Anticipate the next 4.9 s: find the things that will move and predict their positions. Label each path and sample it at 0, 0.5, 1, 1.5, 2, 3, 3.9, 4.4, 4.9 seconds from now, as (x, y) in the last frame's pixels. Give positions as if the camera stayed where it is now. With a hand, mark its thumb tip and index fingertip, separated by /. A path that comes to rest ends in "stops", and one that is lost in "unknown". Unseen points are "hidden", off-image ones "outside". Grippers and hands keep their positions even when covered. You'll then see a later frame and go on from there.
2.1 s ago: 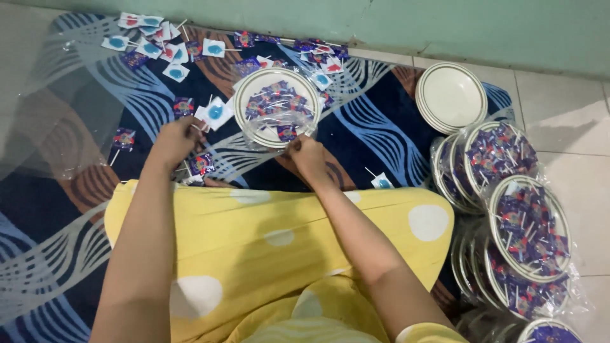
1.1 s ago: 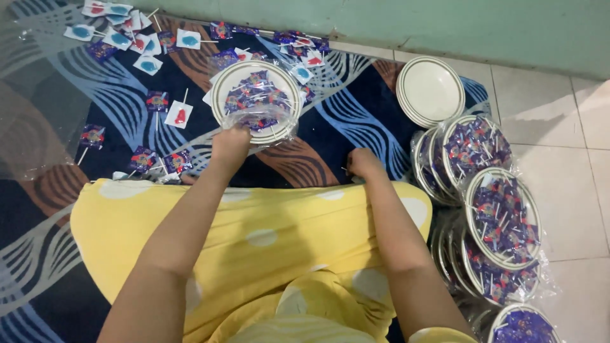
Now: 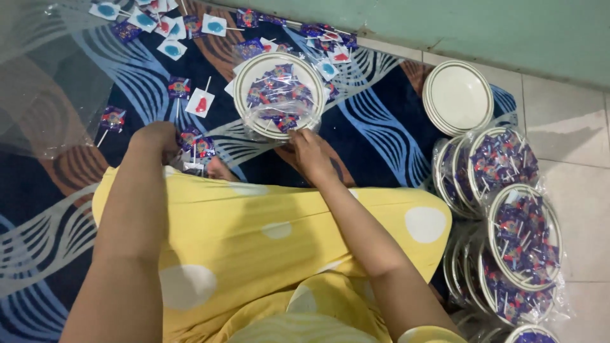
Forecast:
purple wrapped lollipop: (189, 139) (191, 116) (269, 125) hidden hidden hidden hidden hidden hidden
purple wrapped lollipop: (204, 149) (204, 149) (204, 149) (204, 149) (204, 149) (220, 133) (271, 118) hidden hidden
blue lollipop in white and purple wrapper: (327, 69) (327, 69) (327, 69) (327, 69) (336, 84) (303, 128) (287, 123) (280, 118) hidden
left hand: (175, 156)/(171, 149) (176, 132)/(175, 128) (260, 128)/(264, 125) (269, 127)/(270, 128) (277, 132)/(275, 127) (195, 133)/(199, 131) (267, 131)/(264, 126) (197, 171)/(179, 169) (196, 138)/(197, 136)
right hand: (286, 141)/(287, 131) (289, 141)/(291, 128) (334, 129)/(332, 124) (330, 91)/(329, 84) (336, 88)/(342, 76) (304, 141)/(305, 128) (279, 155)/(282, 138) (272, 154)/(264, 124) (270, 155)/(267, 123)

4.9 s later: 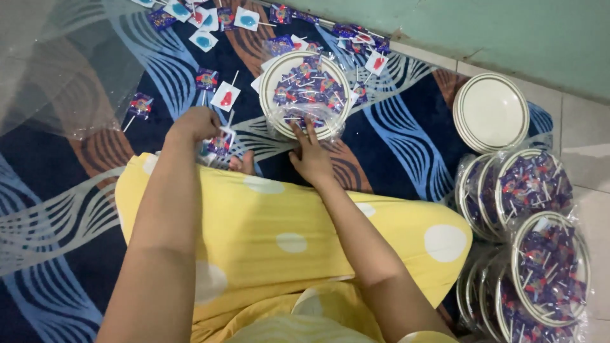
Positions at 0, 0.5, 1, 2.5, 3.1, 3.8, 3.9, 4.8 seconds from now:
blue lollipop in white and purple wrapper: (223, 137) (224, 105) hidden hidden hidden hidden hidden hidden
purple wrapped lollipop: (216, 148) (216, 148) (216, 148) (216, 148) (216, 148) (216, 148) (216, 148) (230, 39)
blue lollipop in white and purple wrapper: hidden (207, 129) (207, 129) (210, 95) (281, 128) (292, 129) (299, 133) hidden
left hand: (219, 132)/(220, 129) (222, 113)/(219, 99) (267, 114)/(268, 115) (207, 103)/(204, 91) (276, 125)/(280, 126) (252, 114)/(252, 91) (229, 120)/(219, 101) (225, 98)/(225, 95)
right hand: (291, 156)/(291, 123) (290, 155)/(291, 124) (298, 124)/(299, 122) (285, 117)/(283, 112) (294, 145)/(294, 144) (298, 155)/(294, 157) (304, 158)/(301, 162) (295, 100)/(290, 108)

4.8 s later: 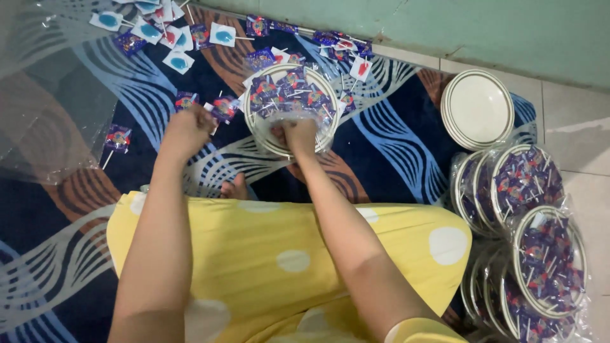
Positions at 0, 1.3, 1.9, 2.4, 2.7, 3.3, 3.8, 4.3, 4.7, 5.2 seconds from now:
purple wrapped lollipop: (118, 138) (118, 138) (118, 138) (123, 132) (161, 132) (251, 129) (299, 154) (305, 136) hidden hidden
purple wrapped lollipop: (186, 101) (186, 101) (186, 101) (186, 101) (186, 101) (186, 101) (186, 101) (195, 104) (238, 117) (298, 137)
purple wrapped lollipop: (347, 102) (345, 112) (316, 147) hidden hidden hidden hidden hidden hidden hidden
left hand: (212, 128)/(211, 124) (289, 156)/(290, 136) (224, 119)/(217, 124) (129, 147)/(110, 138) (157, 130)/(150, 123) (271, 145)/(261, 131) (200, 117)/(200, 114) (201, 121)/(192, 120) (285, 146)/(281, 145) (291, 149)/(290, 145)
right hand: (284, 120)/(280, 128) (354, 108)/(351, 104) (331, 158)/(328, 153) (313, 158)/(304, 151) (291, 160)/(287, 146) (283, 170)/(284, 157) (304, 171)/(306, 169) (297, 147)/(299, 149) (332, 148)/(332, 151) (358, 121)/(353, 127)

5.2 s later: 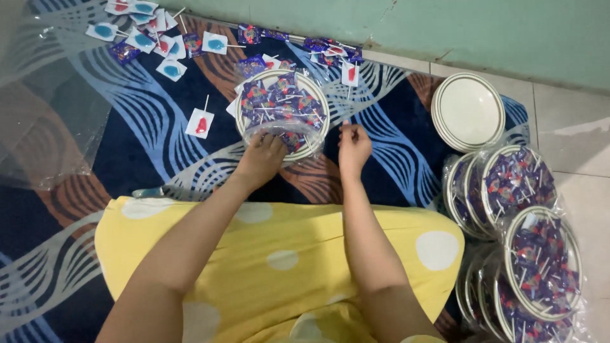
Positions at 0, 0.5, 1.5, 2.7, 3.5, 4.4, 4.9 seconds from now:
purple wrapped lollipop: hidden (339, 60) (302, 150) hidden hidden hidden hidden
blue lollipop in white and purple wrapper: (172, 70) (172, 70) (172, 70) (172, 64) (279, 133) hidden hidden
left hand: (281, 151)/(280, 148) (280, 142)/(280, 141) (272, 151)/(264, 150) (197, 83)/(184, 60) (284, 145)/(287, 135) (283, 149)/(280, 141) (267, 134)/(262, 134)
right hand: (346, 123)/(343, 130) (345, 76)/(343, 61) (311, 161)/(315, 160) (317, 127)/(314, 124) (342, 126)/(336, 124) (334, 88)/(333, 75) (331, 84)/(337, 82)

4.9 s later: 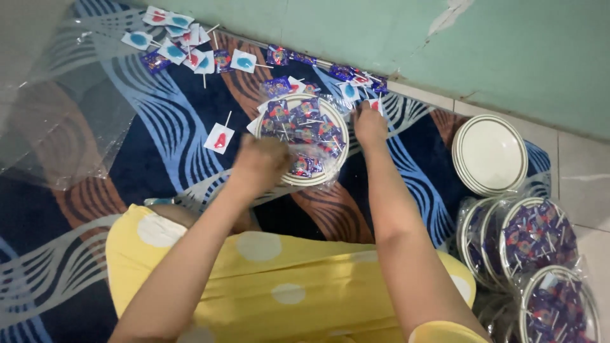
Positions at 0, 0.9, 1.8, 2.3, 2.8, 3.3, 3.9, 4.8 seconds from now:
cream plate of lollipops: (302, 139) (302, 139) (298, 138) (300, 140) (303, 139) (309, 144) (320, 146) (322, 145)
clear plastic bag: (303, 149) (302, 153) (297, 153) (299, 155) (302, 157) (308, 162) (319, 165) (319, 171)
blue lollipop in white and purple wrapper: (349, 91) (327, 176) hidden hidden hidden hidden hidden hidden
left hand: (288, 158)/(283, 158) (275, 164)/(271, 153) (273, 186)/(272, 174) (263, 183)/(266, 173) (262, 174)/(264, 162) (272, 179)/(278, 168) (292, 194)/(289, 178) (266, 165)/(264, 160)
right hand: (355, 111)/(361, 109) (352, 192)/(349, 194) (301, 161)/(298, 159) (342, 189)/(350, 173) (347, 193)/(350, 187) (337, 208)/(341, 197) (336, 207)/(343, 198) (375, 209)/(375, 203)

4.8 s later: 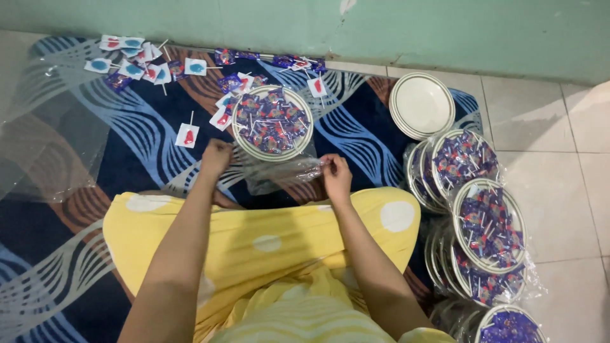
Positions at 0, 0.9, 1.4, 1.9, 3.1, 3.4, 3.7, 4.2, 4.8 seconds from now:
cream plate of lollipops: (273, 123) (244, 85) (238, 81) (230, 79) (217, 86) (219, 83) (224, 80) (212, 78) (229, 88)
clear plastic bag: (275, 145) (266, 118) (264, 111) (256, 111) (249, 106) (251, 111) (257, 109) (247, 113) (248, 126)
left hand: (231, 150)/(229, 146) (224, 117)/(214, 115) (228, 118)/(217, 115) (215, 118)/(206, 115) (219, 120)/(195, 121) (218, 119)/(195, 119) (221, 115)/(204, 112) (206, 119)/(192, 113) (205, 117)/(196, 113)
right hand: (326, 165)/(324, 160) (337, 148)/(341, 148) (264, 167)/(267, 160) (323, 141)/(341, 139) (279, 148)/(290, 149) (285, 175)/(292, 174) (271, 171)/(284, 159) (343, 152)/(345, 150) (326, 184)/(321, 170)

